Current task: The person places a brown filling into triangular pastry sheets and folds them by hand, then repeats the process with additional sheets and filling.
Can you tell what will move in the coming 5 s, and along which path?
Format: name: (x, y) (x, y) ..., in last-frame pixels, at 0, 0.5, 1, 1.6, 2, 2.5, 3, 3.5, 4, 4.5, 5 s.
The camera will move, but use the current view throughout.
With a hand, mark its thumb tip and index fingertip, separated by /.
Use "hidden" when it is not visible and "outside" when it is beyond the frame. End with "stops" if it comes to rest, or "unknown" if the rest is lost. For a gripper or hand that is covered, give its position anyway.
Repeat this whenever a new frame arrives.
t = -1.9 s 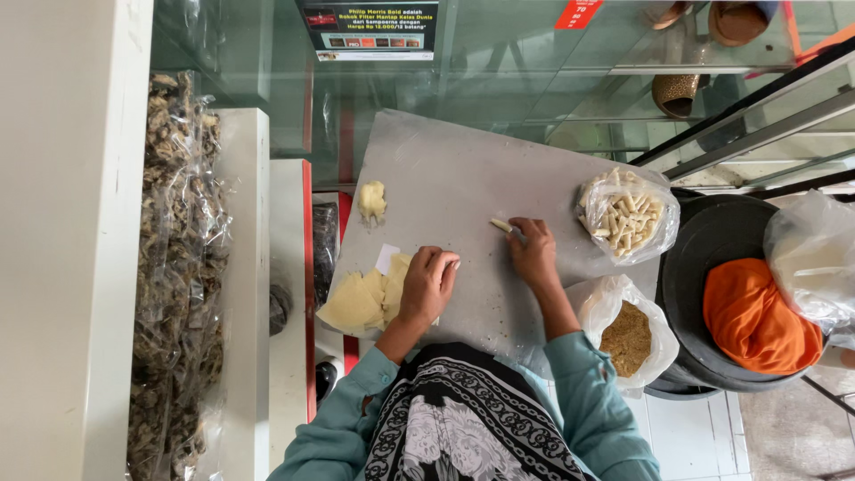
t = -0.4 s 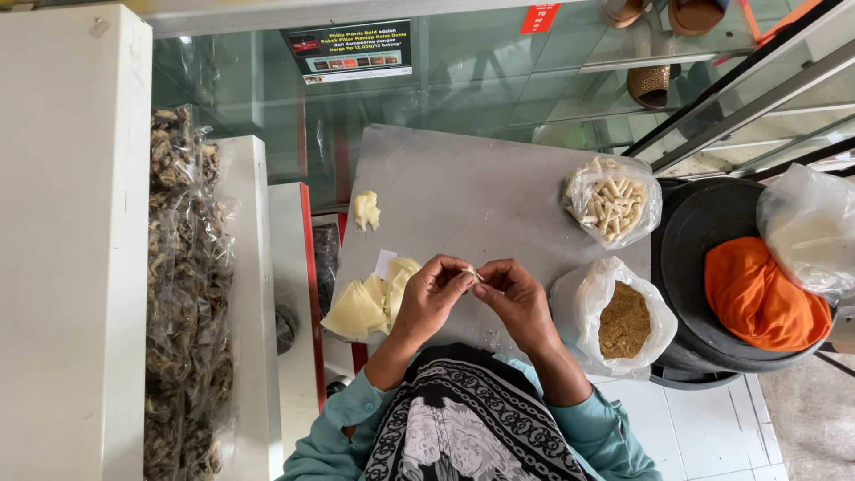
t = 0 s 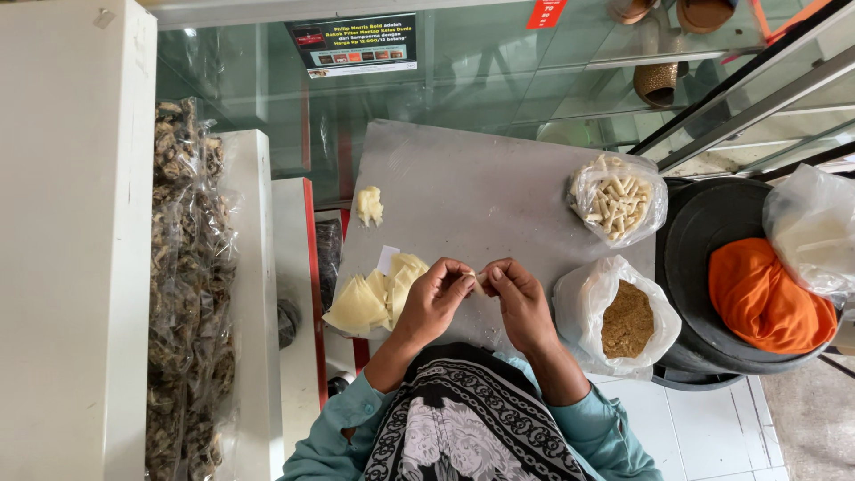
small rolled pastry: (480, 278) (406, 290) (384, 289) (411, 275) (417, 277) (424, 281) (435, 287) (434, 286) (440, 284) (449, 292) (452, 291)
left hand: (470, 280)/(471, 278) (399, 288)/(401, 289) (379, 288)/(382, 288) (402, 274)/(406, 275) (406, 278)/(410, 277) (415, 288)/(417, 279) (430, 296)/(430, 286) (427, 287)/(430, 283) (432, 290)/(433, 281) (440, 295)/(442, 285) (443, 294)/(443, 283)
right hand: (496, 272)/(484, 277) (437, 253)/(408, 228) (408, 242)/(384, 221) (442, 280)/(416, 267) (455, 273)/(423, 263) (452, 288)/(432, 273) (448, 285)/(446, 279) (443, 291)/(440, 286) (451, 290)/(451, 284) (449, 299)/(458, 288) (460, 294)/(467, 281)

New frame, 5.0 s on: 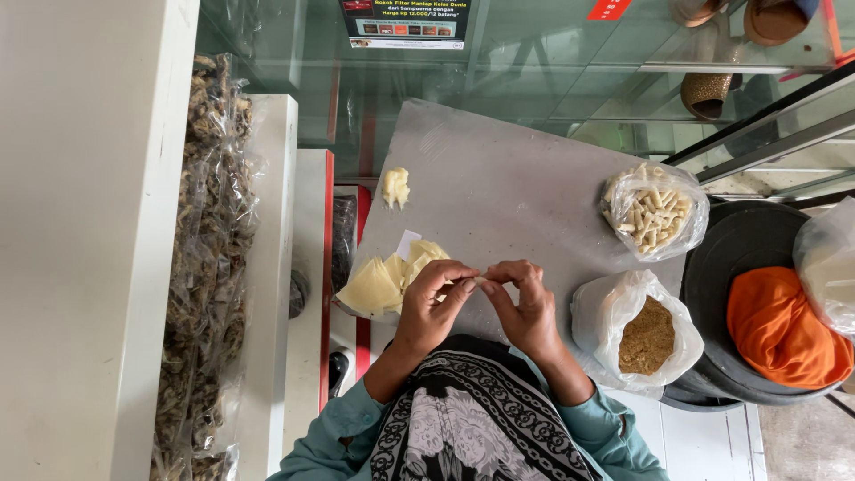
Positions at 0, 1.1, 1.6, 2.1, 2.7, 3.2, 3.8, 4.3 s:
clear plastic bag of pastry rolls: (655, 211) (655, 211) (643, 215) (631, 220) (648, 212) stops
left hand: (470, 282)/(471, 272) (442, 276)/(447, 274) (572, 241)/(560, 244) (609, 203)/(589, 211) (624, 198)/(602, 205) (482, 280)/(481, 272) (406, 299)/(406, 284) (415, 296)/(393, 273)
right hand: (485, 285)/(495, 273) (671, 221)/(691, 211) (662, 238)/(701, 224) (666, 235)/(675, 227) (671, 233)/(702, 218) (562, 311)/(573, 297) (513, 312)/(526, 296) (505, 313)/(515, 298)

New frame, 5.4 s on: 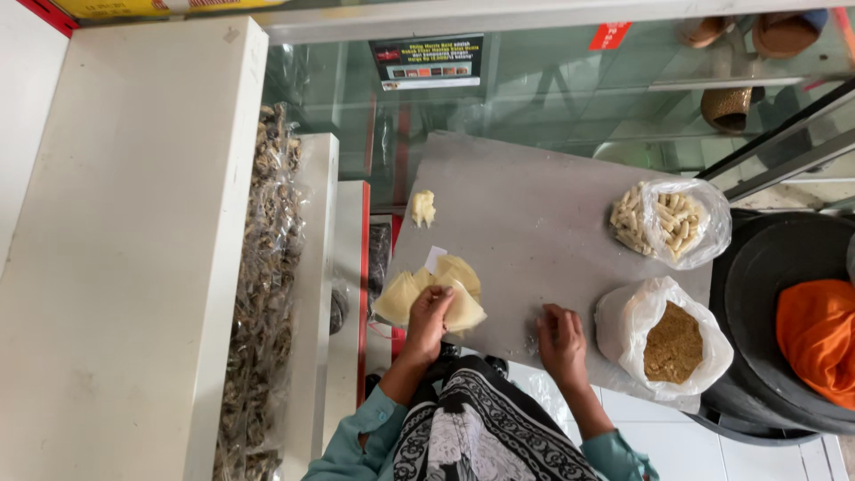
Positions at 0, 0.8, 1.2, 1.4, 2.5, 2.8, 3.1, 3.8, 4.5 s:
small stack of triangular pastry sheets: (461, 307) (500, 297) (506, 296) (502, 298) (447, 275) (439, 282) (446, 281) (454, 267) (466, 252)
triangular pastry sheet: hidden hidden hidden (516, 285) (517, 125) (500, 135) (495, 136) stops
left hand: (449, 292)/(449, 295) (502, 307)/(498, 296) (493, 294)/(492, 289) (488, 291)/(490, 284) (452, 278)/(446, 267) (437, 278)/(433, 270) (446, 277)/(442, 270) (451, 262)/(449, 253) (463, 250)/(458, 234)
right hand: (538, 321)/(543, 308) (505, 313)/(511, 300) (526, 289)/(519, 286) (520, 285)/(511, 281) (530, 137)/(531, 134) (500, 168)/(495, 158) (496, 172)/(491, 163) (504, 176)/(504, 172) (480, 247)/(474, 243)

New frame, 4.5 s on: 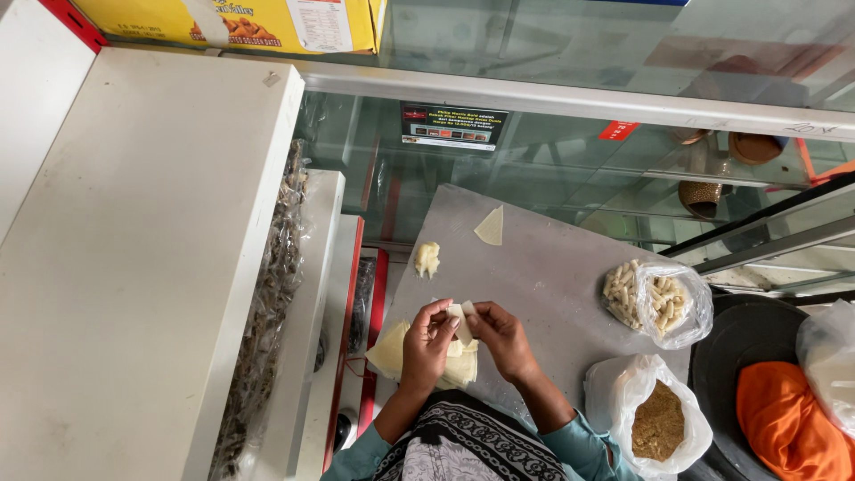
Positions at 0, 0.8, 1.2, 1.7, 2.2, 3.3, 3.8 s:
small stack of triangular pastry sheets: (457, 322) (434, 337) (448, 341) (441, 342) (446, 344) (440, 342) (439, 344)
triangular pastry sheet: (466, 317) (475, 239) (478, 255) (501, 231) stops
left hand: (456, 322)/(452, 303) (424, 335)/(427, 332) (437, 334)/(440, 332) (434, 338)/(436, 335) stops
right hand: (472, 319)/(465, 312) (494, 231)/(489, 226) (501, 246)/(496, 243) (502, 250)/(499, 241) (494, 261)/(489, 249) (507, 244)/(501, 232) (501, 250)/(494, 239)

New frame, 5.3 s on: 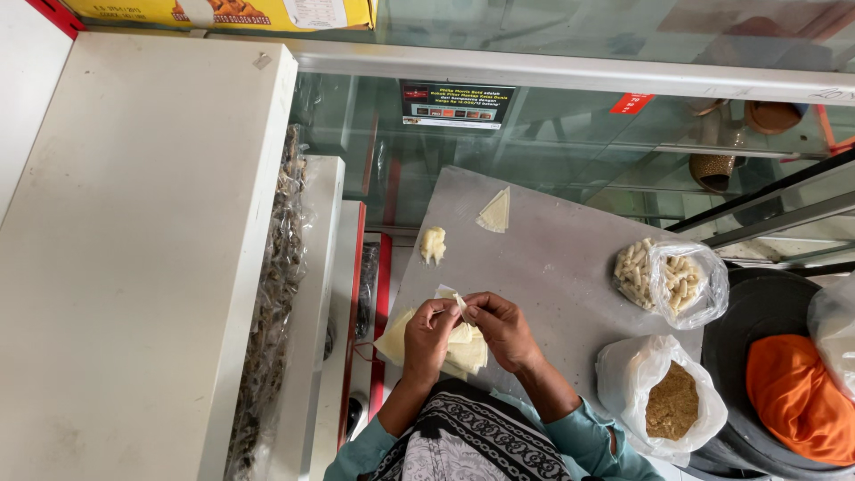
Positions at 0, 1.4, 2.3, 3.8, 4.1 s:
small stack of triangular pastry sheets: (456, 307) (432, 315) (432, 319) (447, 315) hidden
triangular pastry sheet: (462, 306) (476, 278) (491, 214) (486, 220) (486, 220)
left hand: (454, 309)/(459, 307) (427, 312)/(423, 303) (426, 319)/(423, 312) (438, 313)/(436, 308) (446, 310)/(459, 304)
right hand: (472, 310)/(463, 307) (489, 272)/(489, 262) (504, 229)/(497, 217) (501, 243)/(506, 232) (463, 323)/(464, 300)

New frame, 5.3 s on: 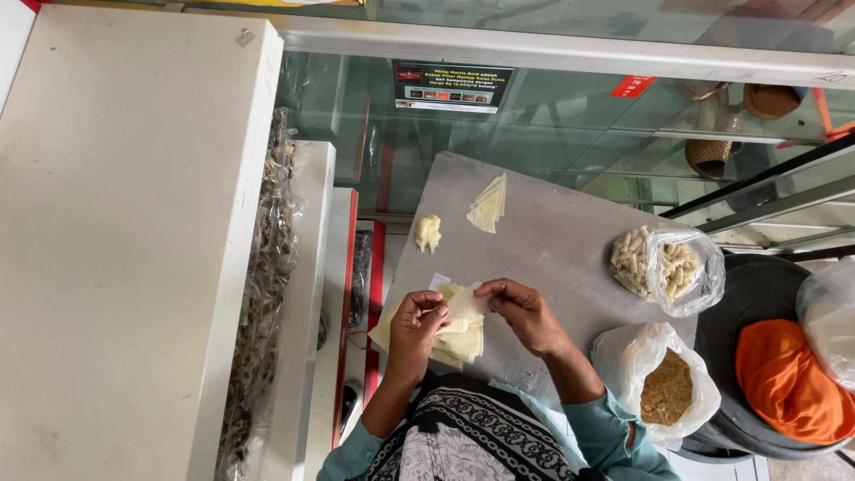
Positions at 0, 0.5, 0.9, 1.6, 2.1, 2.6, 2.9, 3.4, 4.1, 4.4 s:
triangular pastry sheet: (465, 303) (467, 301) (473, 291) (482, 215) (480, 214) (480, 212) (476, 230) stops
left hand: (444, 310)/(440, 298) (439, 307)/(440, 301) (424, 305)/(434, 303) (417, 319)/(423, 317) (418, 317)/(425, 315) (419, 316)/(425, 314) (411, 313)/(415, 311) (409, 313)/(414, 312) (439, 312)/(443, 310) (446, 319)/(450, 312)
right hand: (493, 305)/(479, 295) (483, 295)/(483, 293) (486, 275)/(477, 276) (479, 232)/(475, 221) (473, 230)/(471, 221) (471, 233)/(471, 217) (459, 319)/(453, 301) (457, 326)/(462, 317) (462, 329)/(463, 309) (460, 326)/(468, 307)

